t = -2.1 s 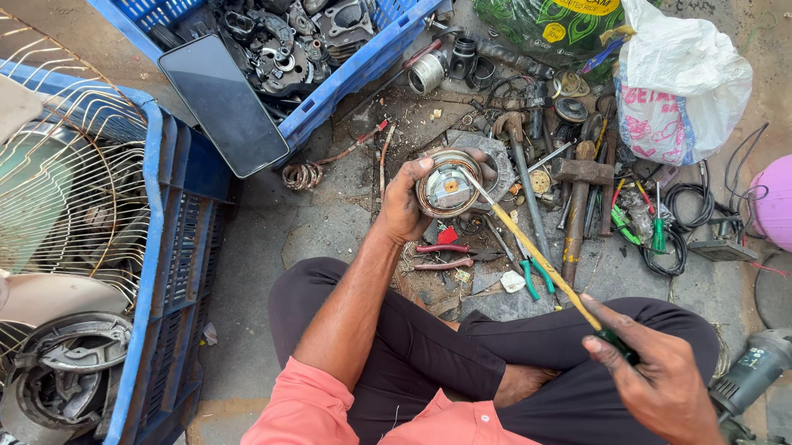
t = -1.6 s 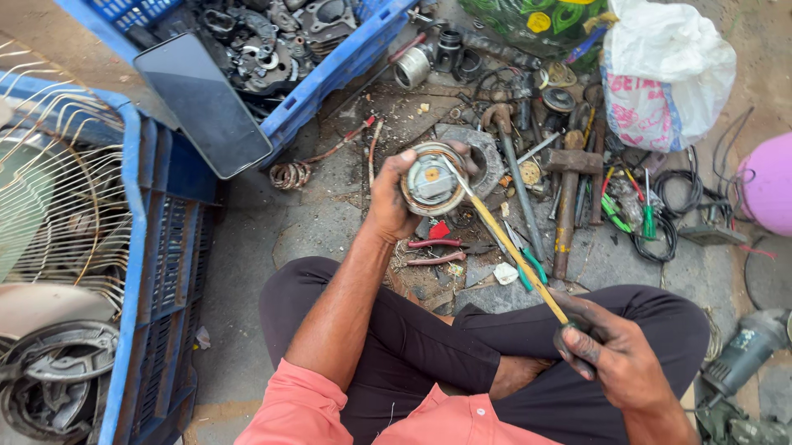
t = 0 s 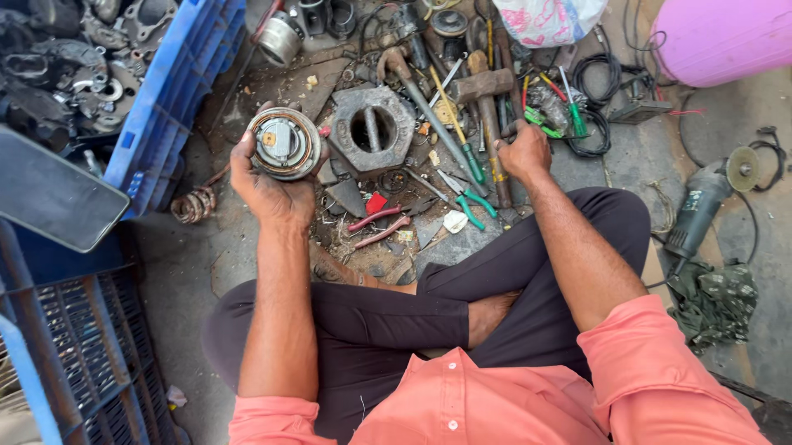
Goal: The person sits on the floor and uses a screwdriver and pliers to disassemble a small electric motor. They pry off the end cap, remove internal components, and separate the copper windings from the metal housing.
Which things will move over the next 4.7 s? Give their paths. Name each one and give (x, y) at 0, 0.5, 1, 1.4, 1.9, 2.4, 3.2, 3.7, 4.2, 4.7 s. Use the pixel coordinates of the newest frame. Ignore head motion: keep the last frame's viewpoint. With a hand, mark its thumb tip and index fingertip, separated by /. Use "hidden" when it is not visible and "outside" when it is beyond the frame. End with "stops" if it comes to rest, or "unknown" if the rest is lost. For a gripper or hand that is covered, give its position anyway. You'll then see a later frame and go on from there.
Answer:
small round metal motor with copper windings: (283, 143) (318, 151) (341, 176) (413, 205) (416, 208) (433, 238) (408, 191) (415, 192) (418, 203) (410, 205)
long yellow-shaft screwdriver with green handle: (455, 122) (457, 125) (451, 142) (455, 114) (448, 108) (520, 142) (550, 170) (542, 168) (505, 167) (432, 109)
left hand: (245, 136)/(270, 103) (284, 148)/(311, 107) (335, 157)/(344, 139) (437, 225)/(430, 184) (443, 224)/(440, 200) (455, 261)/(447, 239) (438, 216)/(426, 184) (439, 216)/(436, 195) (442, 236)/(437, 208) (445, 221)/(436, 186)
right hand: (495, 143)/(508, 135) (460, 158)/(475, 150) (455, 163)/(454, 175) (442, 188)/(426, 164) (459, 160)/(439, 145) (586, 52)/(582, 65) (621, 178)/(563, 161) (587, 176)/(546, 160) (538, 164)/(513, 160) (450, 161)/(471, 122)

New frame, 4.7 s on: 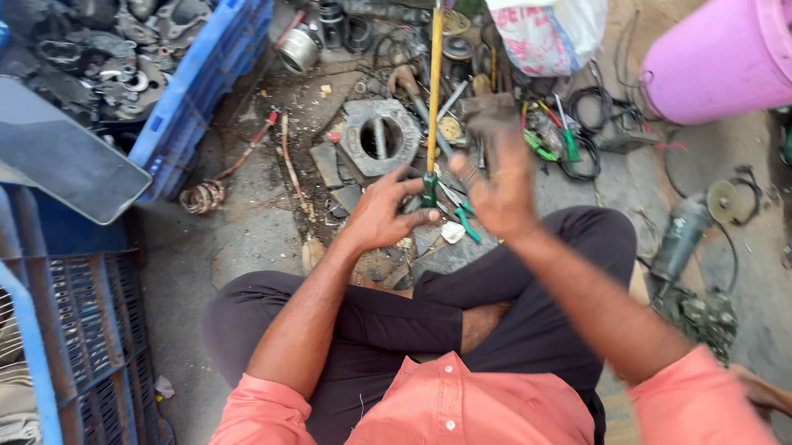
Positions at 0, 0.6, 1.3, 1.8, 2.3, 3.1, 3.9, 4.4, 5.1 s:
small round metal motor with copper windings: (406, 201) (362, 160) (333, 145) (328, 150) (348, 160) (355, 165) (348, 176) (350, 192) (346, 187)
long yellow-shaft screwdriver with green handle: (433, 111) (516, 81) (434, 72) (447, 211) (511, 209) (521, 198) (522, 196) (501, 196) (515, 148)
left hand: (440, 219)/(432, 184) (390, 156)/(378, 151) (313, 131)/(332, 109) (309, 148)/(338, 100) (376, 182)/(368, 124) (395, 188)/(382, 147) (334, 139)/(356, 151) (335, 158)/(353, 164) (326, 151)/(353, 157)
right hand: (449, 157)/(471, 122) (439, 138)/(441, 119) (423, 160)/(426, 133) (507, 260)/(491, 226) (578, 257)/(543, 217) (624, 246)/(552, 210) (570, 200)/(550, 188) (552, 213)/(520, 191) (547, 167)/(518, 141)

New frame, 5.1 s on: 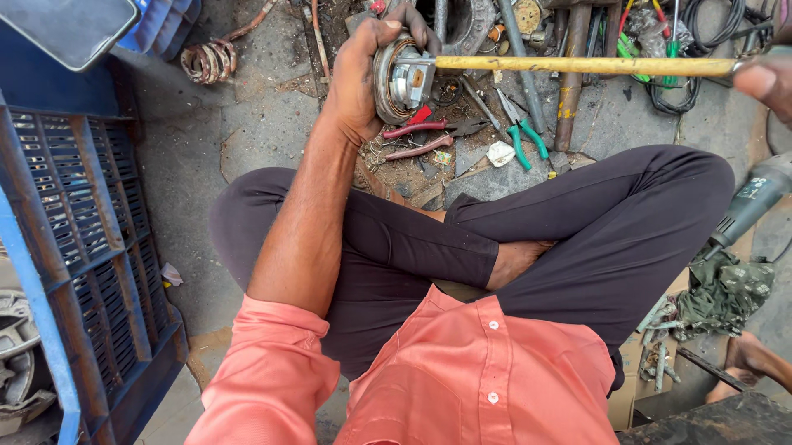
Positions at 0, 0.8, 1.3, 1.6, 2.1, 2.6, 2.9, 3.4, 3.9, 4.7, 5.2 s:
small round metal motor with copper windings: (403, 80) (395, 72) (388, 69) (387, 67) (389, 66) (389, 64) (389, 65) (389, 67) (387, 66) (387, 70) (377, 0)
long yellow-shaft screwdriver with green handle: (643, 66) outside outside outside outside outside outside outside outside outside outside
left hand: (389, 22)/(421, 39) (376, 6)/(409, 26) (366, 4)/(403, 23) (363, 6)/(400, 23) (366, 5)/(403, 19) (365, 2)/(403, 18) (368, 3)/(404, 18) (367, 6)/(402, 21) (363, 7)/(398, 22) (365, 12)/(397, 25) (420, 10)/outside
right hand: (678, 100)/(654, 56) (692, 13)/outside outside outside outside outside outside outside outside outside outside

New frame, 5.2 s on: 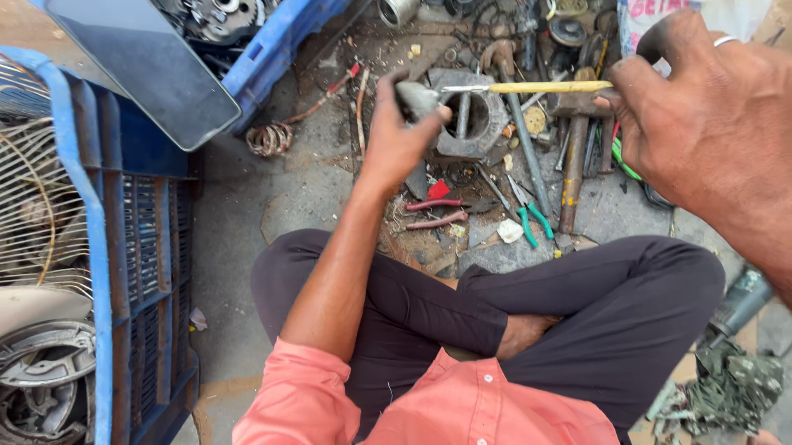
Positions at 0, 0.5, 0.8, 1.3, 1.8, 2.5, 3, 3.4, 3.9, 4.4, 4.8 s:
small round metal motor with copper windings: (417, 101) (447, 112) (436, 116) (428, 99) (431, 87) (434, 120) (425, 93) (421, 92) (426, 93) stops
long yellow-shaft screwdriver with green handle: (594, 85) (619, 135) (628, 163) (585, 220) (544, 179) (498, 223) (520, 210) (519, 215) stops
left hand: (451, 110)/(409, 63) (449, 140)/(432, 68) (440, 148)/(427, 85) (390, 71)/(435, 75) (375, 68)/(428, 71) (396, 77)/(436, 79) (383, 71)/(421, 72) (387, 70)/(414, 69) (408, 73)/(410, 89) (409, 74)/(409, 89) (409, 66)/(409, 95)
right hand: (614, 101)/(630, 84) (629, 157)/(630, 133) (634, 182)/(637, 161) (580, 210)/(569, 207) (537, 272)/(538, 223) (522, 281)/(529, 243) (552, 279)/(557, 238) (550, 284)/(555, 242) (549, 286)/(552, 240) (552, 290)/(551, 245) (586, 294)/(552, 252)

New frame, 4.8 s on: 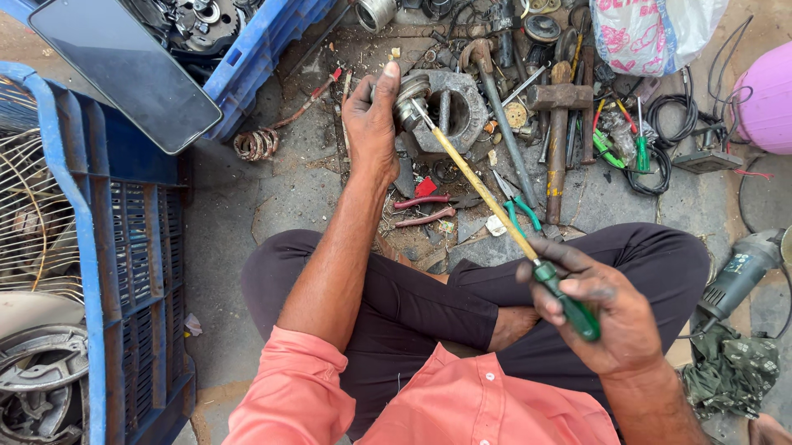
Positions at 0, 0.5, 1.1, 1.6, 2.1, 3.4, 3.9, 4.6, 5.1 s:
small round metal motor with copper windings: (408, 100) (403, 100) (393, 99) (386, 96) stops
long yellow-shaft screwdriver with green handle: (497, 209) (497, 207) (493, 184) (486, 193) (501, 181) (523, 160) (536, 143) (548, 113) (559, 120)
left hand: (389, 70)/(392, 98) (390, 77)/(394, 101) (379, 74)/(382, 97) (367, 68)/(373, 89) (363, 69)/(373, 87) (353, 71)/(371, 80) (350, 71)/(371, 79) (350, 73)/(374, 79) (357, 74)/(375, 79)
right hand: (569, 281)/(536, 243) (543, 256)/(524, 232) (532, 251)/(527, 208) (527, 238)/(514, 241) (569, 220)/(550, 206) (554, 190)/(593, 186) (565, 164)/(590, 156) (571, 122)/(575, 115) (535, 111)/(547, 106)

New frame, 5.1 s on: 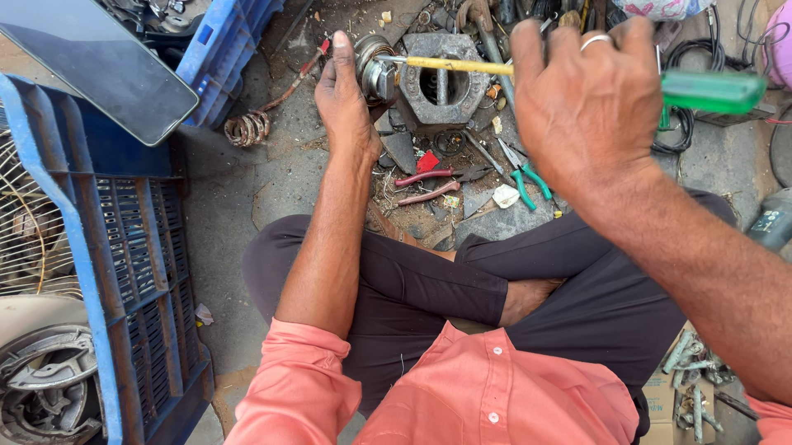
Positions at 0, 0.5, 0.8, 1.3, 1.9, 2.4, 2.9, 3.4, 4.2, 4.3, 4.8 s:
small round metal motor with copper windings: (375, 69) (370, 66) (365, 67) (366, 63) (369, 64) (373, 59) (396, 93) (394, 48) (398, 59) (402, 52) (397, 60)
long yellow-shaft screwdriver with green handle: (563, 75) (548, 76) (553, 61) (550, 66) (545, 85) (574, 102) (601, 139) (568, 165) (485, 164) (491, 159) (513, 182)
left hand: (340, 44)/(362, 48) (335, 40)/(359, 49) (329, 41)/(359, 50) (332, 40)/(355, 55) (335, 39)/(356, 56) (391, 48)/(373, 52) (407, 81)/(382, 74) (372, 52)/(381, 30) (357, 50)/(407, 12) (359, 46)/(410, 16) (338, 35)/(411, 30)
right hand: (535, 67)/(548, 60) (518, 77)/(519, 64) (514, 61)/(512, 54) (518, 74)/(521, 65) (495, 84)/(498, 67) (549, 96)/(538, 74) (576, 135)/(588, 108) (576, 143)/(555, 136) (511, 235)/(520, 205) (523, 234)/(531, 203) (564, 253)/(566, 214)

